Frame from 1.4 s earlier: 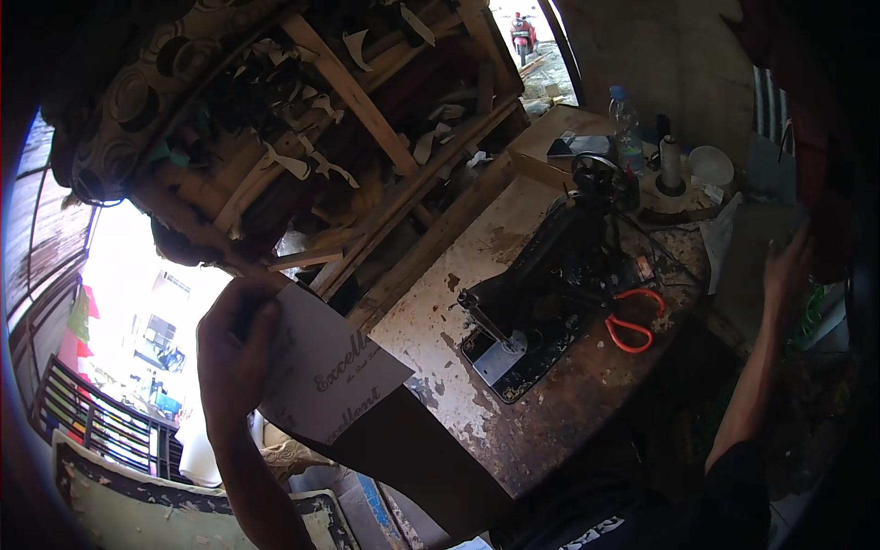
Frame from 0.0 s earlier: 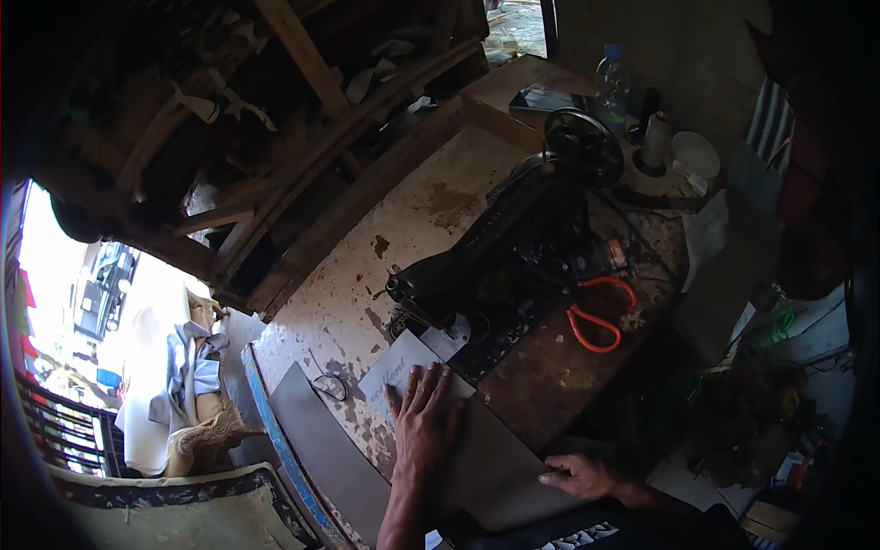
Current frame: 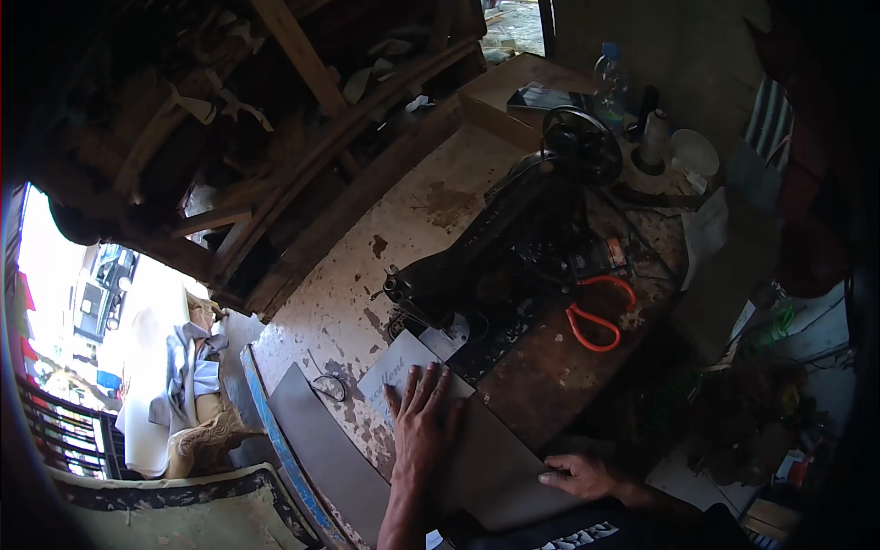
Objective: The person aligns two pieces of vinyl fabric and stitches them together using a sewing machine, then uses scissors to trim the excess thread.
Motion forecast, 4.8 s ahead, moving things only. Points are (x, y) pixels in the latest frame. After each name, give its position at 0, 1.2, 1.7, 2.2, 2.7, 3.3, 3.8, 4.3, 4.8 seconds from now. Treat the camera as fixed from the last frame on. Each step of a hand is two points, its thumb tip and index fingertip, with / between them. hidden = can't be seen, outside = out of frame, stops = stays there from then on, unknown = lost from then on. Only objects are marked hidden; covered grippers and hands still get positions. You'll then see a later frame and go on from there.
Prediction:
dark grey vinyl panel: (492, 467) (506, 472) (506, 469) (505, 471) (521, 471) (502, 450) (499, 446) stops
white printed vinyl piece: (408, 378) (437, 381) (436, 381) (437, 381) (465, 384) (452, 392) (450, 384) stops
left hand: (458, 401)/(445, 368) (483, 410)/(474, 377) (476, 423)/(467, 387) (477, 420)/(468, 387) (492, 411)/(486, 379) (482, 382)/(472, 351) (480, 378)/(457, 341) stops
right hand: (538, 477)/(538, 474) (564, 491)/(564, 486) (563, 488)/(562, 486) (565, 490)/(564, 488) (587, 481)/(587, 468) (468, 339)/(467, 330) (485, 365)/(490, 362) (528, 225)/(528, 218) (580, 105)/(591, 119)

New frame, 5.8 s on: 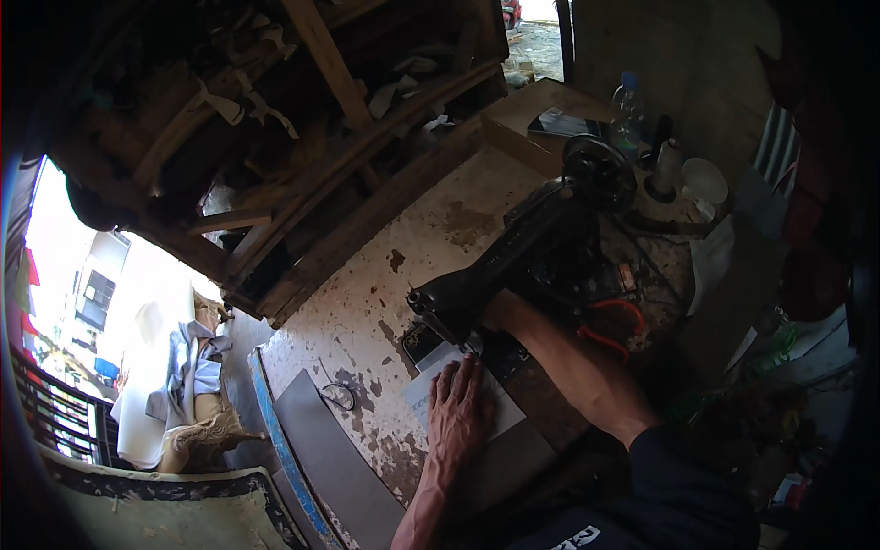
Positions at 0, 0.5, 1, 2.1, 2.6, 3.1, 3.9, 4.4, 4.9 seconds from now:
dark grey vinyl panel: (503, 459) (508, 457) (500, 447) (495, 453) (485, 443) (476, 436) (481, 428) (478, 433) (483, 427)
white printed vinyl piece: (458, 399) (464, 396) (453, 388) (441, 376) (434, 368) (423, 353) (414, 344) stops
left hand: (490, 395)/(480, 357) (492, 398)/(484, 361) (481, 387)/(475, 348) (484, 405)/(487, 383) (479, 399)/(477, 369) (468, 381)/(465, 352) (456, 368)/(458, 344) stops
right hand: (437, 307)/(427, 291) (449, 310)/(433, 290) (456, 312)/(435, 290) (516, 457)/(506, 442) (508, 446)/(500, 427) (503, 438)/(492, 418) (451, 307)/(443, 295) (439, 306)/(424, 286) (438, 306)/(421, 281)

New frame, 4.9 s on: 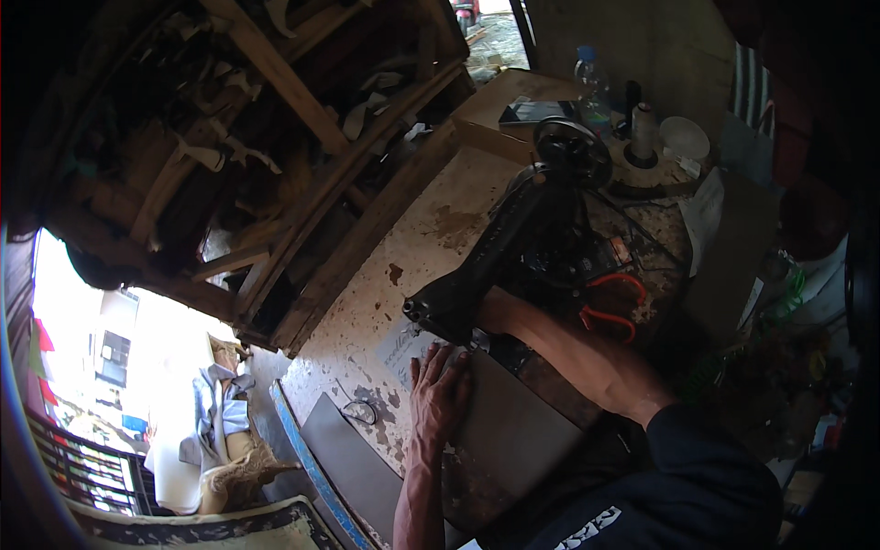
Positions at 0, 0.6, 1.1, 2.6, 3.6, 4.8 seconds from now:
dark grey vinyl panel: (500, 423) (485, 442) (498, 434) (502, 424) (498, 424) (468, 475)
white printed vinyl piece: (419, 357) (409, 379) (421, 363) (415, 350) (413, 349) (389, 430)
left hand: (467, 373)/(464, 349) (476, 395)/(473, 371) (482, 386)/(481, 358) (465, 371)/(464, 344) (464, 372)/(462, 347) (444, 436)/(436, 412)
right hand: (435, 313)/(415, 293) (474, 291)/(465, 277) (443, 303)/(431, 295) unknown

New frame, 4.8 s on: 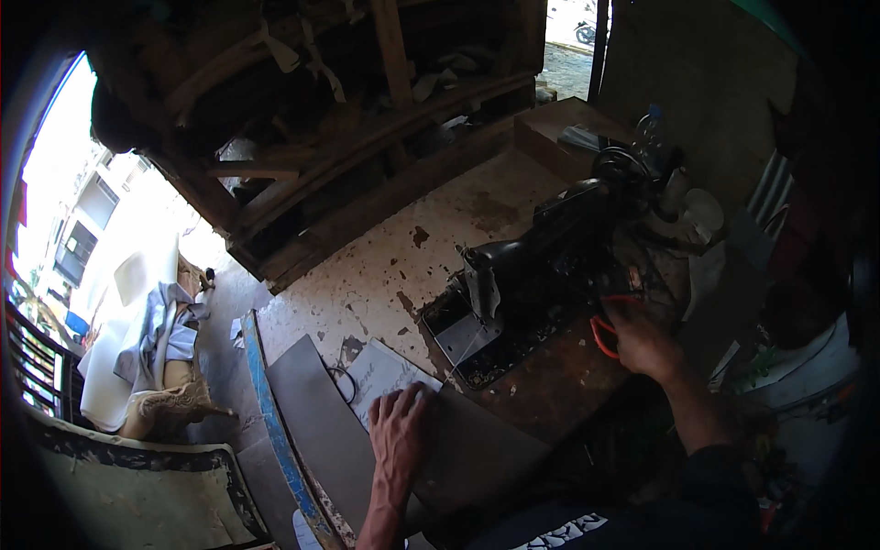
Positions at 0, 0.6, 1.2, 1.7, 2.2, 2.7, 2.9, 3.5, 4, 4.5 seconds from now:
dark grey vinyl panel: (467, 447) (452, 449) (440, 468) (440, 468) (440, 468) (440, 468) (448, 451) (417, 392) (409, 365) (404, 369)
white printed vinyl piece: (390, 384) (377, 388) (371, 396) (379, 401) (379, 401) (379, 401) (373, 397) (330, 279) (339, 266) (339, 266)
orange-handled scissors: (609, 320) (542, 400) (489, 400) (454, 400) (395, 380) (447, 383) (519, 377) (590, 342) stops
left hand: (428, 409)/(426, 383) (417, 376)/(419, 370) (418, 374)/(423, 367) (340, 315)/(340, 315) (341, 327)/(344, 329) (308, 302)/(284, 272) (450, 391)/(423, 360) (399, 314)/(381, 294) (372, 307)/(366, 294) (448, 426)/(431, 391)
right hand: (623, 325)/(607, 295) (561, 421)/(542, 374) (483, 420)/(481, 385) (452, 419)/(451, 385) (399, 346)/(383, 375) (431, 388)/(432, 369) (519, 376)/(520, 338) (632, 330)/(640, 313) (696, 265)/(700, 270) (689, 280)/(698, 271)

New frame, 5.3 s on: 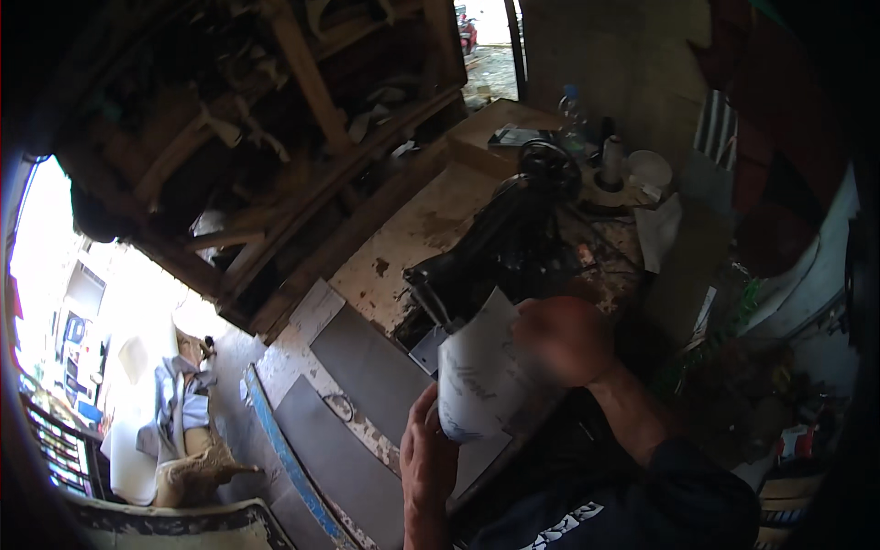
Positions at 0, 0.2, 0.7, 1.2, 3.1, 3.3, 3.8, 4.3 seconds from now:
dark grey vinyl panel: (385, 385) (385, 385) (385, 385) (385, 385) (385, 385) (385, 385) (385, 385) (378, 356)
white printed vinyl piece: (492, 374) (439, 402) (425, 429) (426, 433) (446, 439) (445, 439) (445, 436) (443, 419)
left hand: (422, 417)/(430, 384) (403, 428)/(382, 403) (381, 451)/(384, 436) (381, 458)/(389, 443) (430, 469)/(424, 474) (429, 469)/(424, 476) (423, 459)/(395, 454) (443, 396)/(420, 367)
right hand: (514, 322)/(502, 324) (472, 351)/(464, 359) (452, 371)/(445, 379) (447, 382)/(437, 380) (511, 450)/(504, 441) (511, 449)/(502, 440) (509, 449)/(503, 440) (501, 433)/(493, 425)

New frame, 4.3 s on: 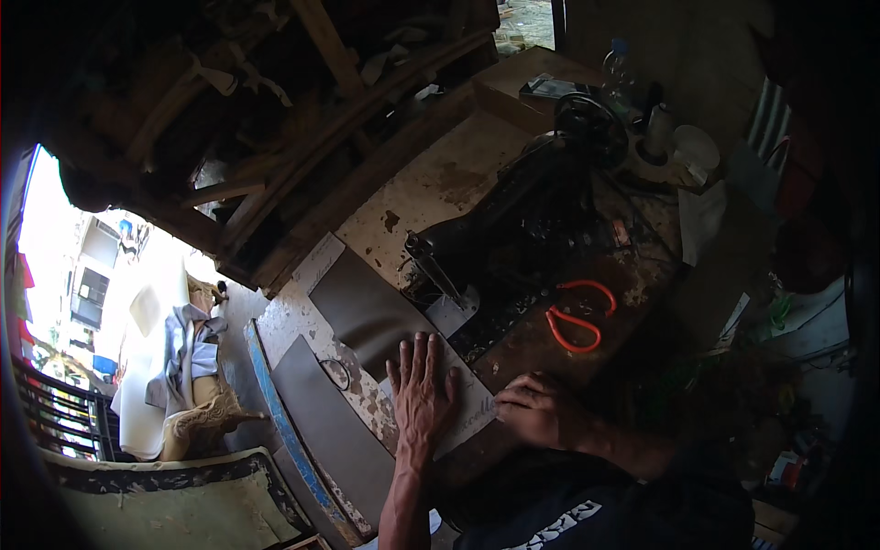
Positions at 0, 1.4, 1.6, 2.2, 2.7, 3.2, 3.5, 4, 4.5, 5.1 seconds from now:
dark grey vinyl panel: (381, 319) (392, 303) stops
white printed vinyl piece: (443, 400) (465, 375) (463, 374) (466, 372) (469, 368) (468, 368) (467, 367) (465, 367) (464, 363) (454, 357)
left hand: (447, 368)/(425, 334) (476, 343)/(447, 310) (474, 344)/(458, 310) (478, 338)/(467, 305) (478, 334)/(465, 301) unknown
right hand: (504, 418)/(495, 408) (481, 335)/(482, 330) (480, 334)/(483, 329) (562, 105)/(567, 101) (583, 89)/(592, 105) (551, 189)/(558, 198) (431, 252)/(431, 258) (422, 265)/(405, 248) (456, 274)/(448, 267) (495, 261)/(494, 255)

